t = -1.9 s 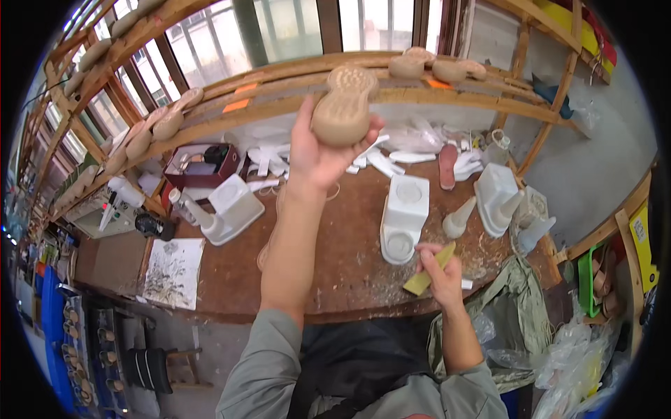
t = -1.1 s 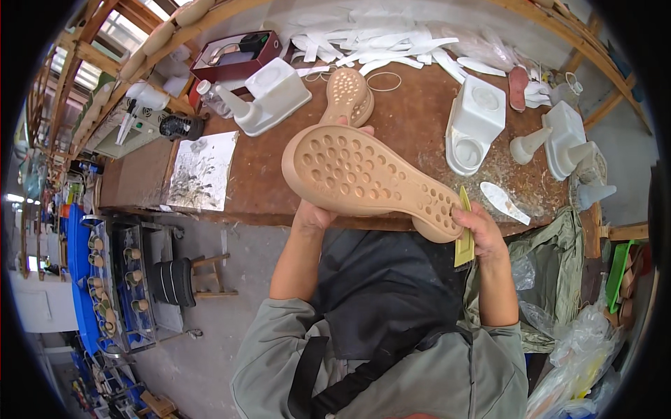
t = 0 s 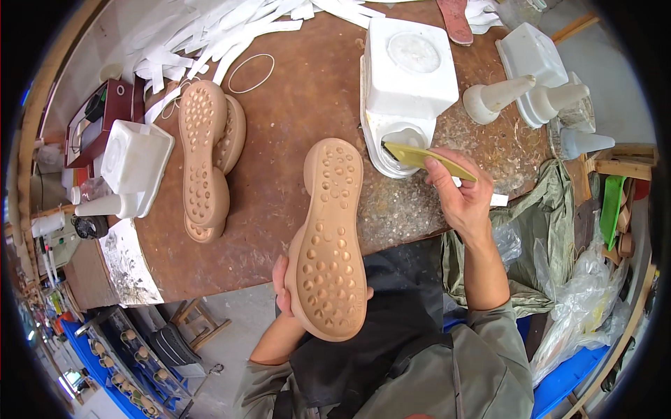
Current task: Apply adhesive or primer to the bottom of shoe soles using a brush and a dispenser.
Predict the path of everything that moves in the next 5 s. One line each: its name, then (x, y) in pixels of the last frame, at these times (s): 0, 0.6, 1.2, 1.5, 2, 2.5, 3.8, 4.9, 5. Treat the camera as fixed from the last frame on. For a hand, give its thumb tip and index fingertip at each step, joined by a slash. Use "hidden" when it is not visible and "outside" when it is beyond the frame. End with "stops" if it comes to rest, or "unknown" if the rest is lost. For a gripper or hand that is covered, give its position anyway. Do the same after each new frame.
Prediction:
yellow-handled brush: (428, 159) (437, 156) (438, 255) (461, 293) (437, 380) (414, 405) (444, 343) (485, 213) (473, 174)
tan dimpled shoe sole: (329, 239) (332, 241) (351, 284) (351, 320) (355, 353) (358, 366) (294, 368) (269, 222) (283, 200)
left hand: (368, 300)/(324, 254) (305, 262)/(330, 237) (258, 347)/(317, 302) (286, 341)/(362, 272) outside/(337, 356) (273, 415)/(330, 374) outside/(272, 367) (263, 308)/(250, 253) (306, 265)/(290, 220)
right hand: (430, 163)/(430, 152) (447, 153)/(441, 148) (459, 261)/(457, 235) (498, 294)/(487, 266) (458, 385)/(461, 367) (420, 407)/(429, 401) (429, 325)/(458, 302) (484, 195)/(474, 193) (480, 174)/(471, 166)

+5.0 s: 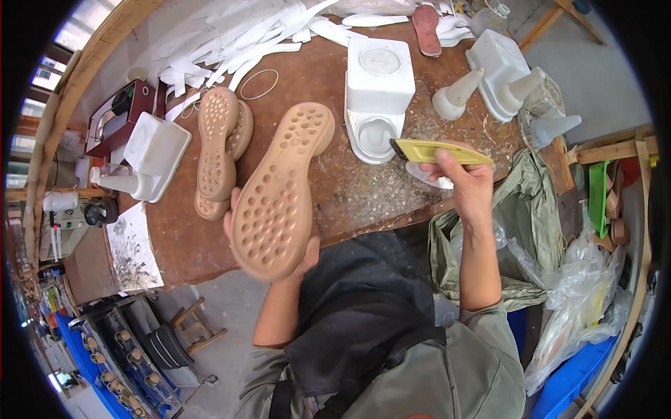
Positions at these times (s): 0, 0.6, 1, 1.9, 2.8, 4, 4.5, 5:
yellow-handled brush: (438, 152) (400, 145) (409, 141) (351, 315) (356, 408) (385, 396) (317, 318) (318, 353)
tan dimpled shoe sole: (281, 189) (303, 174) (306, 175) (332, 226) (331, 353) (343, 361) (297, 336) (297, 344)
left hand: (300, 251)/(285, 204) (341, 219)/(266, 202) (334, 222)/(274, 213) (280, 299)/(279, 236) (359, 364)/(255, 370) (351, 390)/(304, 333) (222, 319)/(261, 275) (216, 325)/(286, 264)
right hand: (443, 150)/(436, 146) (397, 147)/(396, 140) (408, 138)/(405, 144) (352, 318)/(351, 305) (358, 411)/(352, 404) (396, 404)/(385, 387) (318, 322)/(312, 313) (319, 355)/(312, 347)

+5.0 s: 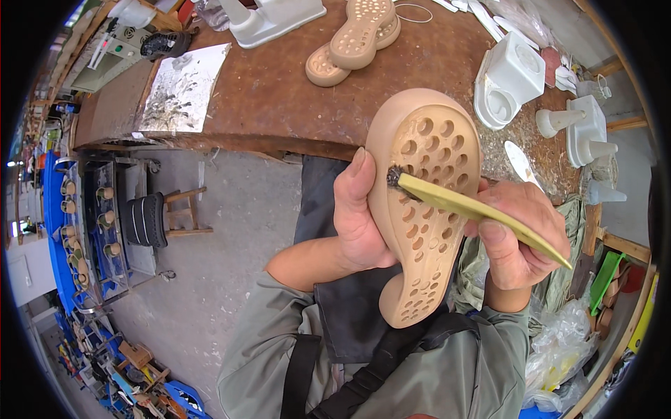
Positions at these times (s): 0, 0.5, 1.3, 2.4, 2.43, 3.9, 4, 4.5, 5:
yellow-handled brush: (478, 213) (481, 262) (519, 126) (532, 147) (531, 144) (477, 288) (472, 298) (478, 289) (468, 314)
tan dimpled shoe sole: (427, 209) (430, 200) (423, 180) (457, 134) (459, 135) (453, 156) (451, 155) (446, 174) (451, 201)
left hand: (344, 139)/(451, 127) (353, 135)/(459, 124) (398, 174)/(436, 182) (432, 116)/(461, 134) (434, 116)/(464, 136) (401, 139)/(461, 129) (398, 138)/(458, 128) (407, 138)/(470, 147) (431, 152)/(483, 174)
right hand: (470, 219)/(483, 199) (478, 266)/(491, 244) (519, 126)/(517, 123) (537, 142)/(533, 139) (536, 141)/(533, 137) (472, 297)/(485, 280) (466, 305)/(479, 288) (475, 297)/(487, 278) (463, 316)/(471, 297)

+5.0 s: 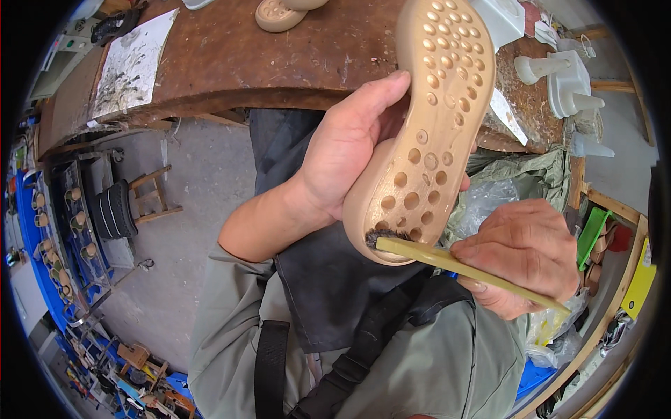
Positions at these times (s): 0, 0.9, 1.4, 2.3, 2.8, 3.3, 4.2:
yellow-handled brush: (468, 269) (486, 262) (531, 204) (482, 214) (553, 108) (534, 115) (427, 118)
tan dimpled shoe sole: (430, 131) (431, 197) (446, 181) (418, 81) (406, 87) (434, 82) (385, 54)
left hand: (399, 73)/(465, 101) (434, 128)/(470, 152) (442, 134)/(468, 164) (370, 79)/(413, 83) (348, 87)/(422, 93) (377, 62)/(449, 82) (315, 59)/(344, 52)
right hand: (460, 271)/(470, 246) (468, 248)/(470, 240) (541, 220)/(508, 198) (485, 208)/(487, 183) (572, 100)/(561, 84) (505, 93)/(525, 52) (437, 131)/(452, 102)

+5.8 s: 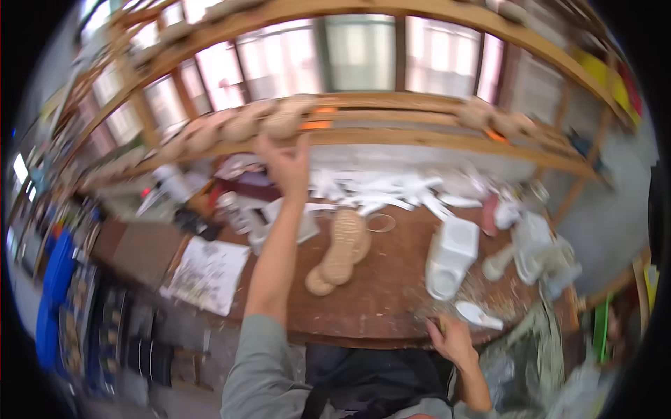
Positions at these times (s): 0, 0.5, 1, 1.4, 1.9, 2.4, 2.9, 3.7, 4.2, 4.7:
yellow-handled brush: hidden (497, 305) (499, 118) (500, 116) (501, 114) (489, 339) (472, 314) (454, 289) (454, 290) (464, 294)
tan dimpled shoe sole: (475, 113) (473, 109) (401, 184) (336, 242) stops
tan dimpled shoe sole: (514, 126) (514, 126) hidden hidden hidden (421, 271) (367, 308) (391, 318) (387, 330) (396, 325)
left hand: (316, 132)/(279, 123) (475, 123)/(452, 101) (365, 251)/(334, 189) (339, 275)/(312, 247) (368, 296)/(352, 279) (340, 257)/(394, 244) (329, 311)/(332, 275) (400, 362)/(378, 307) (398, 368)/(399, 334) (390, 350)/(408, 329)
right hand: (431, 327)/(434, 320) (481, 302)/(486, 291) (495, 125)/(507, 117) (496, 119)/(499, 110) (505, 123)/(509, 112) (464, 332)/(474, 306) (450, 334)/(456, 318) (452, 289)/(453, 285) (453, 288)/(450, 289) (468, 290)/(466, 287)

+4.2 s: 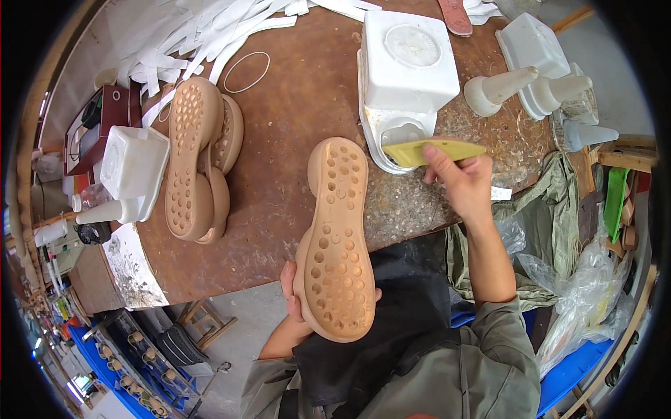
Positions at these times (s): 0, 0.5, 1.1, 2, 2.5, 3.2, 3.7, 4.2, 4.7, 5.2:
yellow-handled brush: (432, 152) (468, 224) (459, 341) (446, 384) (423, 401) (460, 373) (426, 345) (430, 241) (481, 183) (434, 153)
tan dimpled shoe sole: (335, 239) (343, 247) (355, 307) (370, 324) (364, 320) (344, 369) (317, 377) (308, 339) (280, 249) (296, 205)
left hand: (371, 294)/(355, 251) (349, 278)/(361, 279) (283, 328)/(383, 313) (297, 410)/(363, 329) (291, 381)/(360, 297) outside/(298, 349) outside/(247, 380) outside/(225, 338) (327, 307)/(223, 273) (343, 249)/(245, 244)
right hand: (430, 150)/(424, 149) (479, 220)/(471, 202) (471, 341)/(463, 315) (434, 384)/(448, 371) (416, 397)/(429, 393) (458, 381)/(456, 367) (407, 321)/(437, 319) (438, 250)/(452, 209) (484, 177)/(471, 173) (430, 156)/(427, 145)

